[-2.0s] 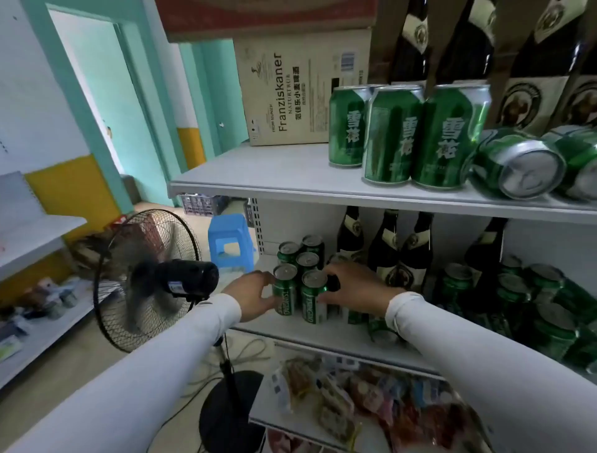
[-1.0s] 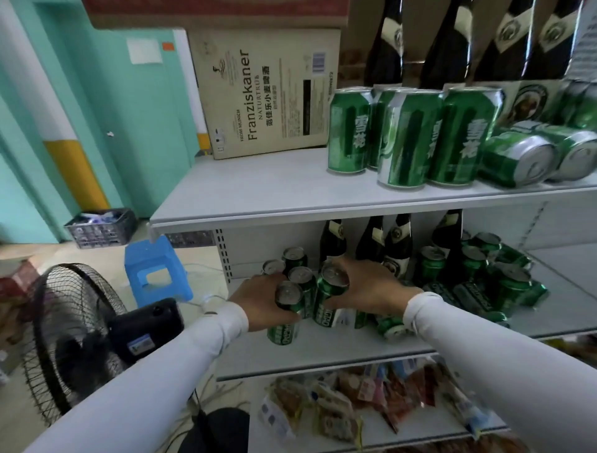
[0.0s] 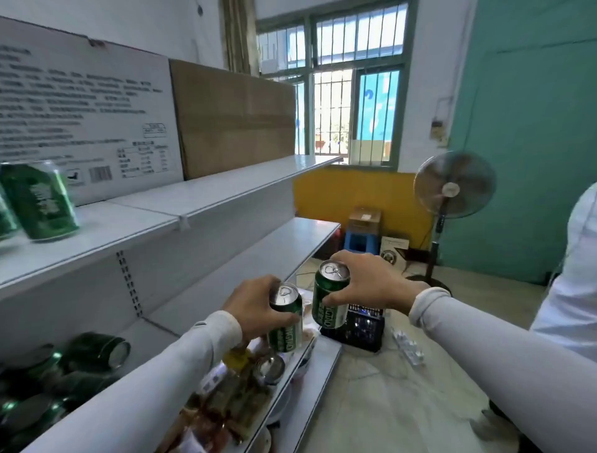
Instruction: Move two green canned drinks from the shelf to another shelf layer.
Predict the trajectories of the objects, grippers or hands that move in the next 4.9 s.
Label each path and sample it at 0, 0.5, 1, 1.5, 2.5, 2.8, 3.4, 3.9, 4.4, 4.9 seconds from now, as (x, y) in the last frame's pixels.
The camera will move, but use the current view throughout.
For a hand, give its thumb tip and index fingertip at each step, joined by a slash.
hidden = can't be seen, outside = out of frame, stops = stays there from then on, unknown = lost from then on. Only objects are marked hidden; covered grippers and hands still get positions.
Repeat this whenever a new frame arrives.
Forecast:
green beer can: (285, 319) (349, 233) (360, 212) (324, 207) (308, 208) (301, 208) (297, 208) (306, 198) (306, 198) hidden
green beer can: (330, 295) (377, 226) (381, 205) (339, 199) (313, 205) (307, 205) (304, 203) (315, 201) hidden hidden
left hand: (300, 318)/(289, 294) (358, 231)/(352, 219) (368, 209)/(359, 204) (330, 205)/(320, 201) (309, 207)/(297, 205) (302, 207)/(288, 203) (299, 207)/(283, 201) (309, 208)/(295, 203) (295, 233)/(276, 231) (275, 336)/(243, 358)
right hand: (319, 302)/(325, 261) (370, 225)/(378, 207) (377, 205)/(378, 193) (338, 200)/(333, 192) (313, 208)/(307, 202) (306, 208)/(300, 202) (302, 207)/(297, 200) (310, 199)/(300, 193) (292, 224)/(272, 220) (249, 315)/(206, 317)

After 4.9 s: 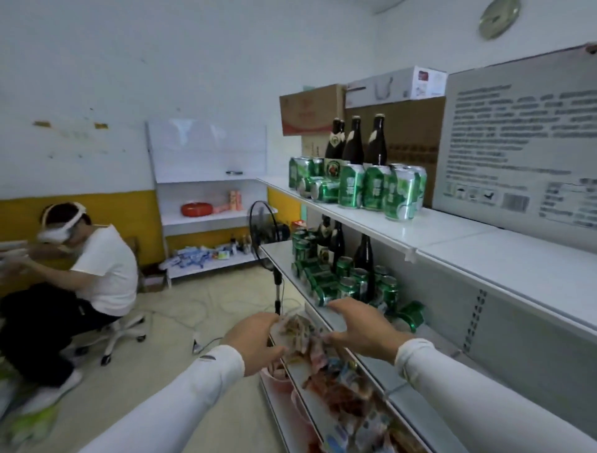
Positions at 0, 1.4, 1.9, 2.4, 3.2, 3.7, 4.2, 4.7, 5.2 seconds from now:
green beer can: hidden (284, 224) (295, 233) (283, 233) (274, 232) (272, 219) (271, 249) (300, 394) outside
green beer can: hidden (285, 231) (293, 238) (284, 234) (285, 237) (279, 218) (271, 248) (276, 449) hidden
left hand: (290, 346)/(282, 315) (276, 229)/(282, 222) (293, 231)/(303, 222) (282, 232)/(294, 225) (275, 235)/(284, 229) (274, 221)/(285, 216) (266, 251)/(287, 247) (283, 399)/(321, 409) unknown
right hand: (321, 332)/(326, 300) (285, 230)/(298, 224) (290, 240)/(302, 236) (282, 233)/(294, 236) (280, 236)/(296, 236) (277, 218)/(294, 215) (275, 252)/(281, 248) (284, 418)/outside unknown

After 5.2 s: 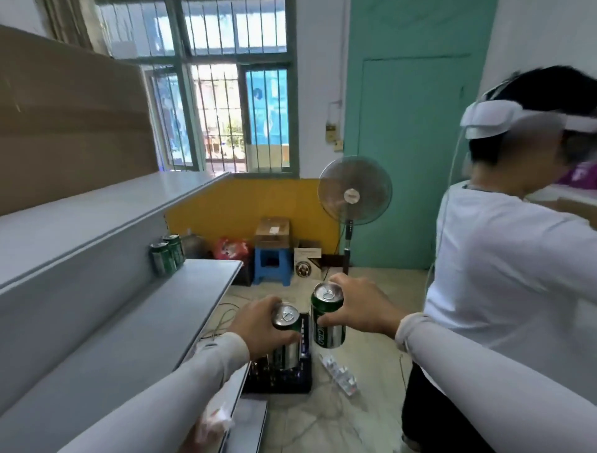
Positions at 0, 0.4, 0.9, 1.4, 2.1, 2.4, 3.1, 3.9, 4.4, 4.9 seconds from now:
green beer can: (285, 337) (256, 268) (212, 248) (200, 243) (198, 238) (200, 237) (201, 226) hidden hidden hidden
green beer can: (328, 316) (282, 253) (228, 240) (202, 241) (196, 244) (200, 239) hidden hidden hidden hidden
left hand: (301, 335)/(286, 310) (266, 265)/(250, 255) (220, 245)/(203, 243) (201, 245)/(180, 247) (194, 242)/(177, 244) (199, 244)/(170, 244) (173, 315)/(125, 330) unknown
right hand: (314, 322)/(324, 284) (275, 257)/(276, 239) (227, 243)/(221, 231) (203, 245)/(192, 236) (196, 248)/(185, 240) (200, 243)/(185, 232) (158, 298)/(113, 299) unknown

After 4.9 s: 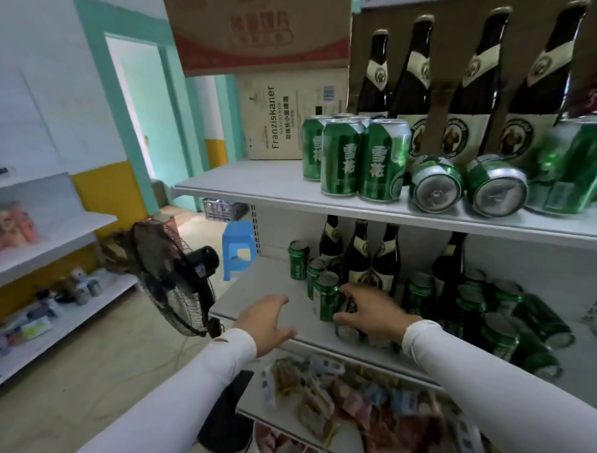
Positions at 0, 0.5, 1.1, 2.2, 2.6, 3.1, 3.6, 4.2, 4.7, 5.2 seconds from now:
green beer can: (316, 276) (316, 276) (316, 276) (285, 292) (281, 294) (282, 295) (308, 278) outside hidden hidden
green beer can: (326, 296) (326, 295) (327, 295) (318, 300) (316, 300) (315, 301) (358, 284) outside hidden hidden
left hand: (298, 327)/(287, 295) (304, 280)/(304, 259) (315, 277)/(324, 261) (295, 291)/(291, 269) (286, 290)/(279, 280) (289, 298)/(292, 278) (320, 281)/(325, 266) outside unknown
right hand: (332, 314)/(337, 290) (316, 291)/(333, 282) (309, 286)/(328, 276) (305, 296)/(318, 281) (301, 297)/(321, 276) (297, 297)/(320, 277) (343, 279)/(364, 268) outside unknown

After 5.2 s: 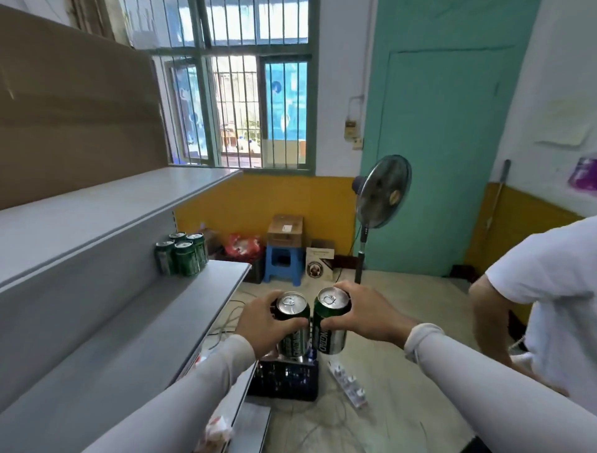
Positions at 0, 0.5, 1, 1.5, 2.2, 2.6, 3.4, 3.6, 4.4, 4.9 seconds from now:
green beer can: (292, 325) (252, 266) (215, 259) (210, 261) (204, 263) stops
green beer can: (330, 320) (290, 250) (242, 240) (220, 250) (215, 251) stops
left hand: (309, 322)/(291, 298) (269, 254)/(252, 248) (231, 245)/(214, 242) (227, 240)/(206, 246) (220, 242)/(201, 248) (226, 236)/(189, 244) (206, 406)/outside outside unknown
right hand: (320, 324)/(327, 294) (286, 250)/(285, 233) (244, 238)/(237, 228) (226, 247)/(214, 242) (220, 249)/(209, 239) (218, 232)/(203, 225) (162, 393)/(92, 411) outside unknown

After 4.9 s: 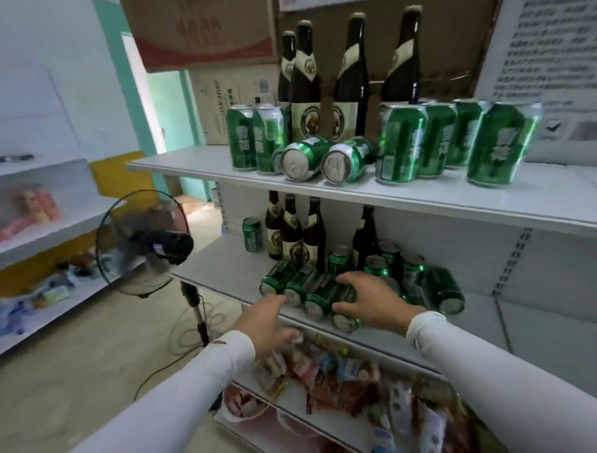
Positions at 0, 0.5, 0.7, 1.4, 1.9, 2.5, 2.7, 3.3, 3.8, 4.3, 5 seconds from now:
green beer can: (346, 310) (346, 310) (354, 305) (356, 303) (357, 308) (359, 308) (361, 308) (360, 304) (526, 399) hidden outside
green beer can: (376, 267) (376, 267) (386, 300) (388, 308) (399, 317) (400, 316) (399, 316) (405, 313) outside hidden hidden
left hand: (300, 326)/(289, 291) (352, 325)/(347, 295) (356, 325)/(348, 296) (358, 321)/(352, 289) (356, 298)/(364, 287) (366, 302)/(358, 286) (371, 304)/(361, 284) (374, 309)/(375, 283) (562, 430)/(563, 382) unknown
right hand: (330, 304)/(335, 275) (393, 303)/(403, 280) (386, 304)/(395, 278) (380, 310)/(392, 291) (390, 320)/(402, 291) (392, 316)/(402, 299) (388, 317)/(396, 298) (391, 312)/(409, 291) outside unknown

